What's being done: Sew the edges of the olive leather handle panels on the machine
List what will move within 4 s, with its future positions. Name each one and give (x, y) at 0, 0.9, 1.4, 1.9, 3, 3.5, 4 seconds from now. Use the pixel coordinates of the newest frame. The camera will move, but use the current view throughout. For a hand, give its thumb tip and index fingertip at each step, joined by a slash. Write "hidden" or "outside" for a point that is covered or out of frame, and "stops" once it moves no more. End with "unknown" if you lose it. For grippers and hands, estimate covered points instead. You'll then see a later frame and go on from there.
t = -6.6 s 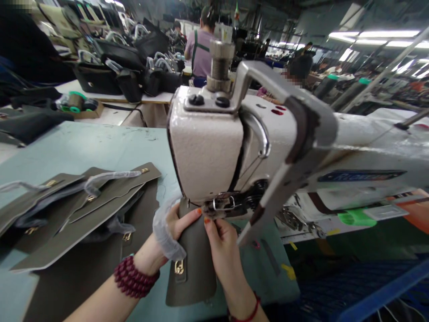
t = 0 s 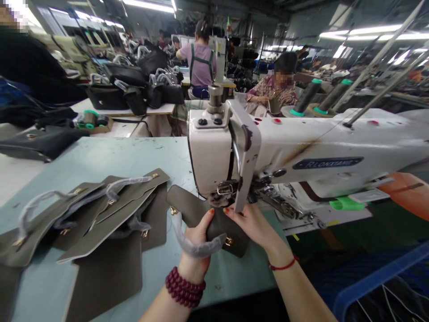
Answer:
olive leather panel with wrapped handle: (206, 222) (206, 220) (202, 214) (197, 222) (191, 209) (184, 211) (178, 212)
left hand: (212, 210)/(209, 205) (214, 203)/(214, 190) (197, 200)/(192, 193) (208, 233)/(211, 243) unknown
right hand: (226, 209)/(229, 221) (218, 216)/(213, 223) (215, 221)/(212, 233) (217, 231)/(214, 249) (214, 209)/(208, 223) (216, 218)/(209, 231) (221, 216)/(218, 232)

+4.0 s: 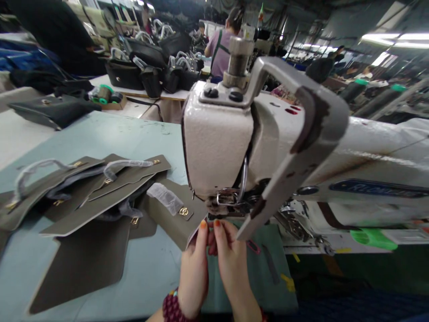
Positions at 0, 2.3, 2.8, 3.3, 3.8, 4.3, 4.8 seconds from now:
olive leather panel with wrapped handle: (171, 207) (158, 210) (155, 206) (153, 205) (150, 204) (143, 218) (159, 248)
right hand: (217, 222)/(211, 239) (210, 210)/(199, 223) (210, 209)/(200, 220) (205, 233)/(195, 244) (200, 243)/(189, 257) (202, 245)/(190, 258) (217, 226)/(209, 238)

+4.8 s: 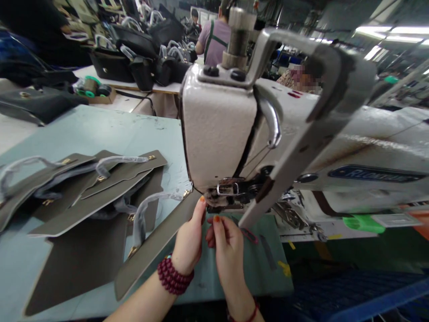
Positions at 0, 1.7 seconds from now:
olive leather panel with wrapped handle: (160, 241) (190, 265)
right hand: (217, 218)/(209, 230) (205, 209)/(209, 227)

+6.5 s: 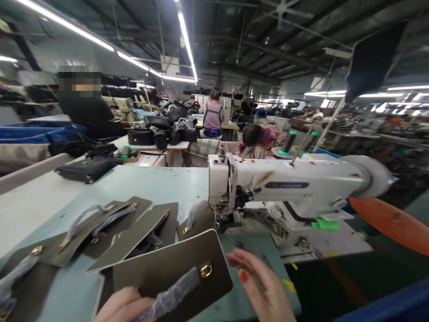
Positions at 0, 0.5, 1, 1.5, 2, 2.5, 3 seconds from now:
olive leather panel with wrapped handle: hidden (194, 298) (177, 269) (194, 218) (197, 214) (198, 216) (194, 212)
right hand: (241, 273)/(234, 256) (241, 276)/(236, 284) (224, 272)/(213, 268) (213, 233)/(211, 256) (216, 225)/(213, 244) (215, 226)/(213, 242) (215, 226)/(211, 240)

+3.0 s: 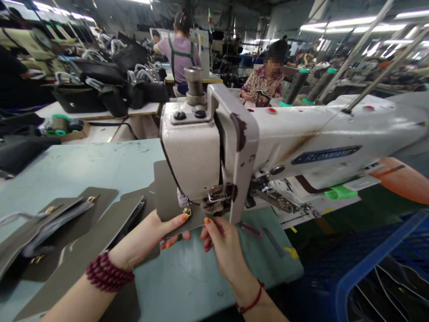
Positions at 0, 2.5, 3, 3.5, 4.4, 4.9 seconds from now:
olive leather panel with wrapped handle: (176, 201) (176, 242) (176, 242) (176, 242) (174, 242) (161, 247)
pink thread snips: (251, 230) (248, 226) (195, 226) (245, 235) (250, 227) (250, 227)
right hand: (207, 218)/(203, 235) (256, 231)/(250, 228) (202, 228)/(203, 224) (245, 236)/(241, 243) (209, 229)/(200, 227) (209, 227)/(199, 228)

